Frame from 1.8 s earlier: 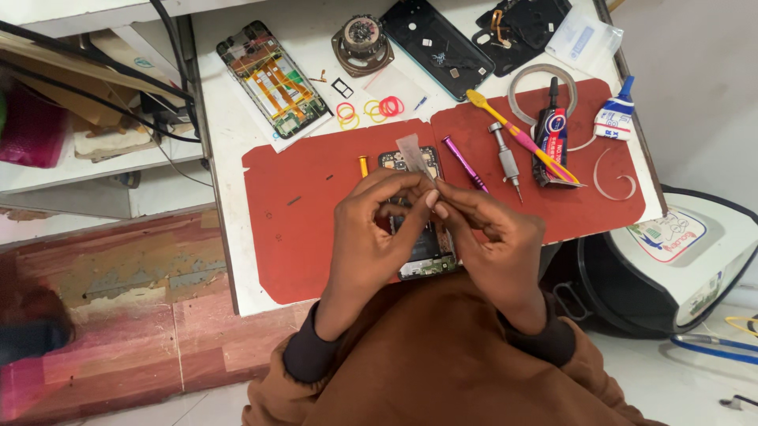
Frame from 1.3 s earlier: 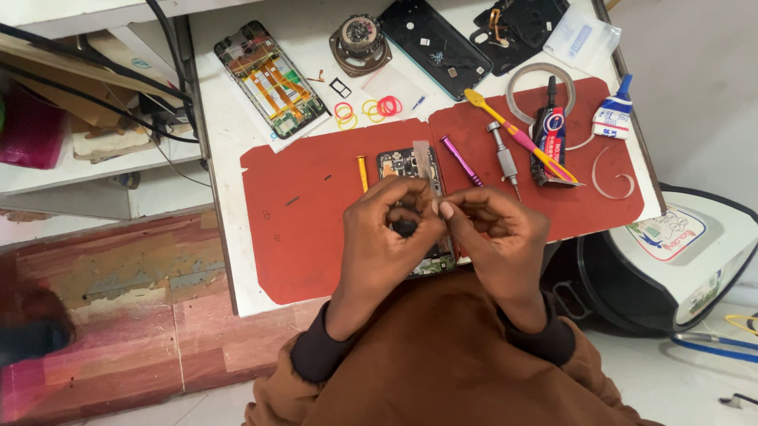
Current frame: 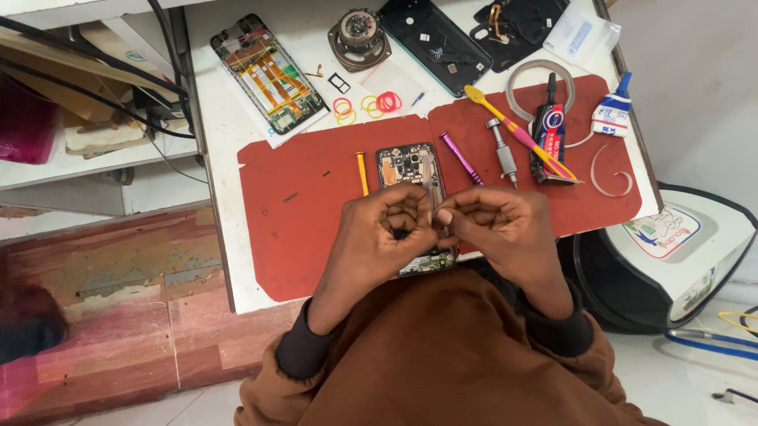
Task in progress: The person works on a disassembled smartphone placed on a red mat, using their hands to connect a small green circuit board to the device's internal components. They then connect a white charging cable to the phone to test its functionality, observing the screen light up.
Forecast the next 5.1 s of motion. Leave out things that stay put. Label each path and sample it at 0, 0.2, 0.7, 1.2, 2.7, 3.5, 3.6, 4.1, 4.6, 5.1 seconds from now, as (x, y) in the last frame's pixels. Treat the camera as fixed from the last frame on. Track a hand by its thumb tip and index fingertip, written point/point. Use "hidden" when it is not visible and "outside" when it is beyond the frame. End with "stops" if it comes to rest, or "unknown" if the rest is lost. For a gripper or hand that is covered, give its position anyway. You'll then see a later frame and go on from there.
small clear plastic bag: (431, 189) (430, 190) (432, 180) (433, 188) (453, 213) (450, 199) (450, 199) (458, 201) (611, 100) (558, 86)
small green circuit board: hidden hidden hidden hidden (450, 221) (448, 205) (447, 203) (404, 199) (363, 194) (373, 200)
left hand: (430, 231)/(428, 223) (425, 232)/(432, 212) (442, 213)/(436, 204) (432, 221)/(428, 205) (424, 235)/(416, 233) (427, 213)/(421, 190) (428, 213)/(429, 190) (429, 215)/(423, 201) (366, 205)/(359, 190) (372, 211)/(374, 192)
right hand: (447, 216)/(440, 208) (446, 217)/(438, 207) (450, 209)/(445, 196) (454, 211)/(450, 197) (465, 205)/(458, 189) (470, 198)/(464, 190) (469, 201)/(465, 190) (472, 200)/(466, 186) (585, 87)/(616, 60) (457, 268)/(444, 251)

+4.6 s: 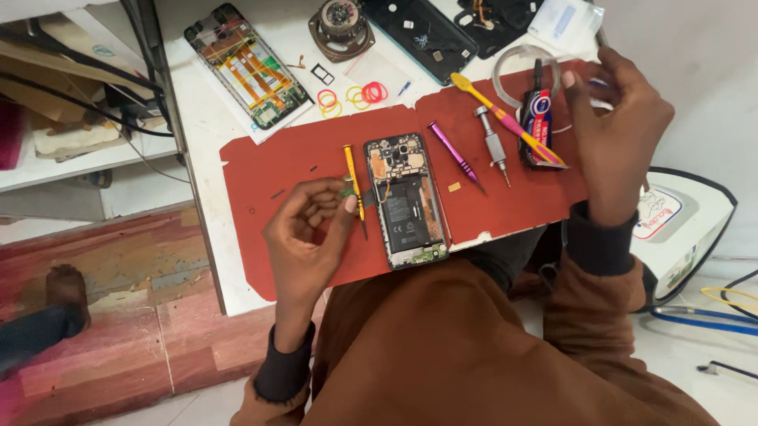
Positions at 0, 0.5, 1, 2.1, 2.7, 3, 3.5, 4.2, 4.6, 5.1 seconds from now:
small clear plastic bag: (596, 85) (525, 85) stops
small green circuit board: (348, 189) (359, 195) (358, 198) (361, 197) (360, 196) (361, 196) (362, 197) (363, 199) (382, 215) (410, 252)
small green circuit board: (431, 252) (431, 252) (431, 252) (431, 252) (431, 252) (432, 249) hidden hidden hidden (514, 183)
left hand: (352, 200)/(344, 185) (358, 206)/(360, 186) (360, 205)/(361, 183) (362, 207)/(360, 187) (360, 207)/(359, 186) (361, 207)/(360, 187) (362, 206)/(360, 186) (363, 208)/(362, 188) (381, 226)/(386, 203) (401, 264)/(408, 231)
right hand: (569, 72)/(600, 44) (446, 260)/(433, 244) (463, 267)/(442, 246) (460, 269)/(447, 256) (445, 262)/(421, 236) (455, 280)/(405, 253) (425, 266)/(419, 255) (442, 260)/(437, 244) (522, 190)/(521, 182) (439, 255)/(445, 216)

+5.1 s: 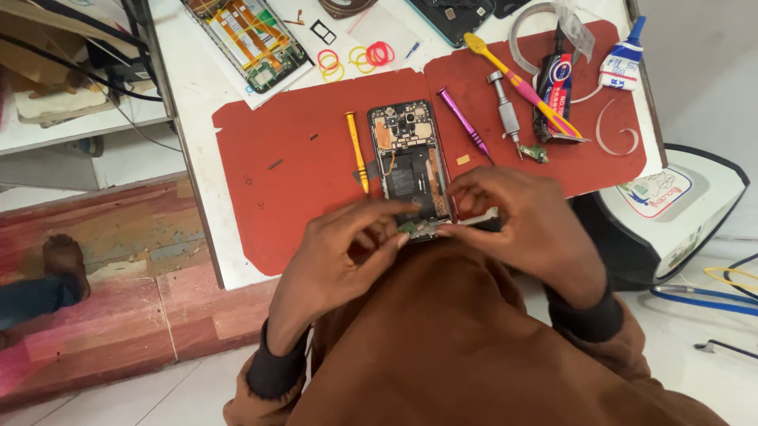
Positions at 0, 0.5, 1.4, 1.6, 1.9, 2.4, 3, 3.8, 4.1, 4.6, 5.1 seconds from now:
small green circuit board: (415, 226) (424, 234) (444, 277) (431, 255) (432, 223) (427, 240) (440, 230) stops
yellow screwdriver: (358, 154) (358, 154) (358, 154) (358, 151) (353, 160) (334, 167) stops
left hand: (405, 239)/(415, 204) (411, 242)/(409, 229) (422, 248)/(432, 251) (419, 239)/(426, 220) (426, 245)/(421, 209) (401, 257)/(412, 246) (421, 244)/(427, 233) (418, 241)/(424, 233) (424, 241)/(427, 232) (427, 239)/(427, 224) (420, 236)/(419, 227)
right hand: (445, 230)/(454, 189) (447, 225)/(443, 196) (451, 255)/(429, 238) (450, 243)/(435, 225) (455, 209)/(445, 195) (486, 176)/(476, 159) (461, 185)/(456, 172) (456, 186)/(451, 172) stops

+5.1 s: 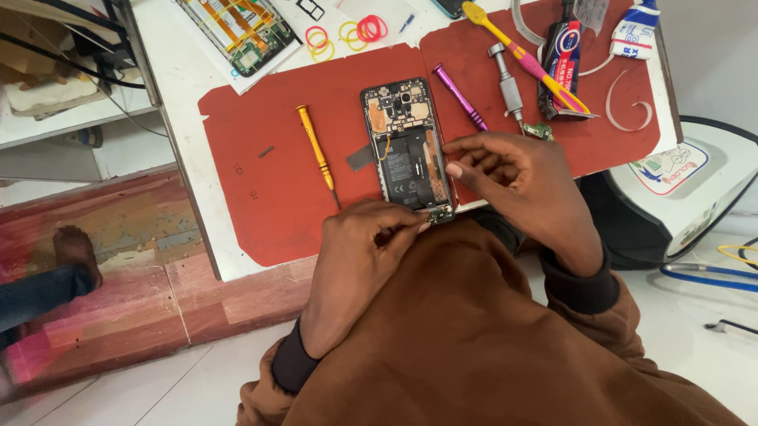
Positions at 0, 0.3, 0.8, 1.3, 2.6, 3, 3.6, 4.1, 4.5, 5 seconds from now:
left hand: (416, 223)/(416, 214) (418, 225)/(420, 212) (416, 222)/(412, 217) (417, 227)/(414, 227) (424, 221)/(424, 213) (420, 219)/(420, 216) (420, 225)/(411, 222) (423, 222)/(415, 222) (427, 222)/(418, 220) (413, 240)/(416, 222)
right hand: (452, 170)/(448, 153) (451, 171)/(447, 153) (451, 171)/(448, 155) (450, 171)/(446, 155) (448, 173)/(445, 157) (447, 172)/(444, 157) (452, 203)/(444, 176) (447, 214)/(439, 186) (445, 218)/(444, 201) (467, 212)/(443, 207)

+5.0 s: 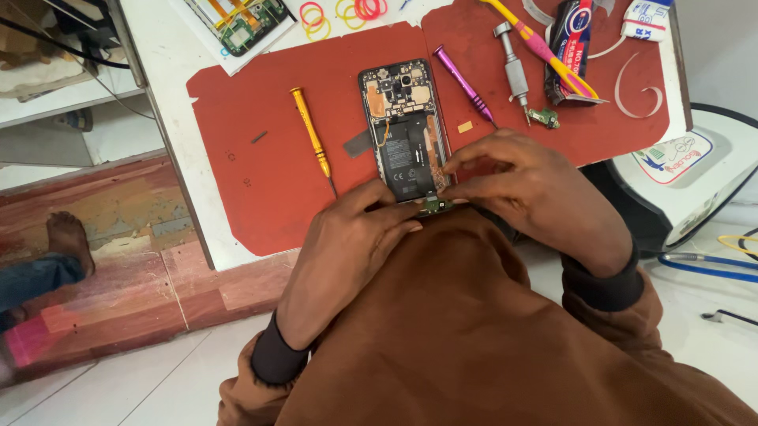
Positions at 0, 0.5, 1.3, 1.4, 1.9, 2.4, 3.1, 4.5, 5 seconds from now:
left hand: (414, 227)/(417, 208) (407, 228)/(418, 204) (412, 228)/(418, 203) (410, 232)/(418, 206) (403, 219)/(418, 200) (405, 212)/(415, 203) (410, 236)/(414, 210) (403, 223)/(414, 209) (414, 230)/(414, 205)
right hand: (472, 198)/(446, 193) (474, 203)/(446, 196) (472, 200)/(445, 195) (471, 201)/(446, 195) (473, 200)/(446, 194) (479, 200)/(452, 198) (483, 232)/(449, 205) (470, 199)/(447, 197) (469, 201)/(449, 199)

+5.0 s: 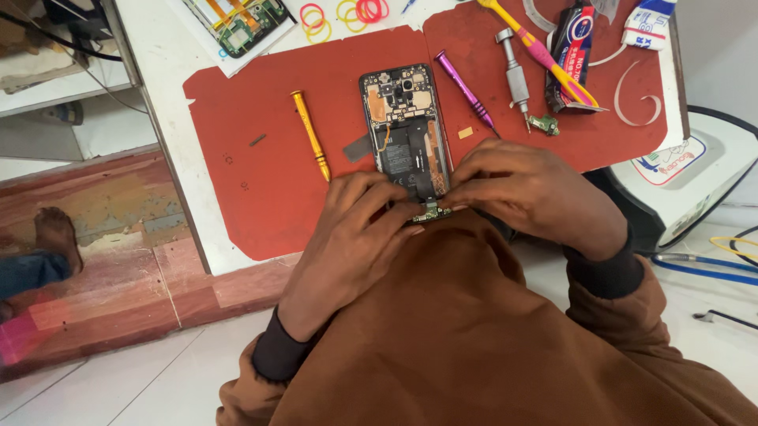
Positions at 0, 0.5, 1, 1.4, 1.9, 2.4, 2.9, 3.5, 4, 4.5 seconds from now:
small green circuit board: (432, 213) (441, 212) (440, 207) (443, 211) (439, 217) (439, 215) (443, 214) (468, 209) (491, 158) (440, 149)
opened smartphone with black battery: (406, 143) (406, 143) (406, 143) (406, 143) (406, 143) (406, 143) (408, 150) (442, 109) (496, 12) (419, 32)
left hand: (416, 232)/(417, 207) (396, 234)/(430, 212) (397, 239)/(438, 211) (412, 239)/(435, 214) (417, 243)/(429, 220) (408, 243)/(424, 222) (406, 241)/(425, 220) (443, 216)/(448, 221) (486, 146)/(460, 71) (433, 142)/(390, 51)
right hand: (472, 204)/(451, 202) (470, 210)/(452, 208) (460, 206)/(453, 184) (462, 172)/(456, 168) (450, 163)/(451, 163) (450, 154)/(455, 127) (419, 92)/(421, 59) (455, 166)/outside (488, 101)/outside (482, 121)/(479, 22)

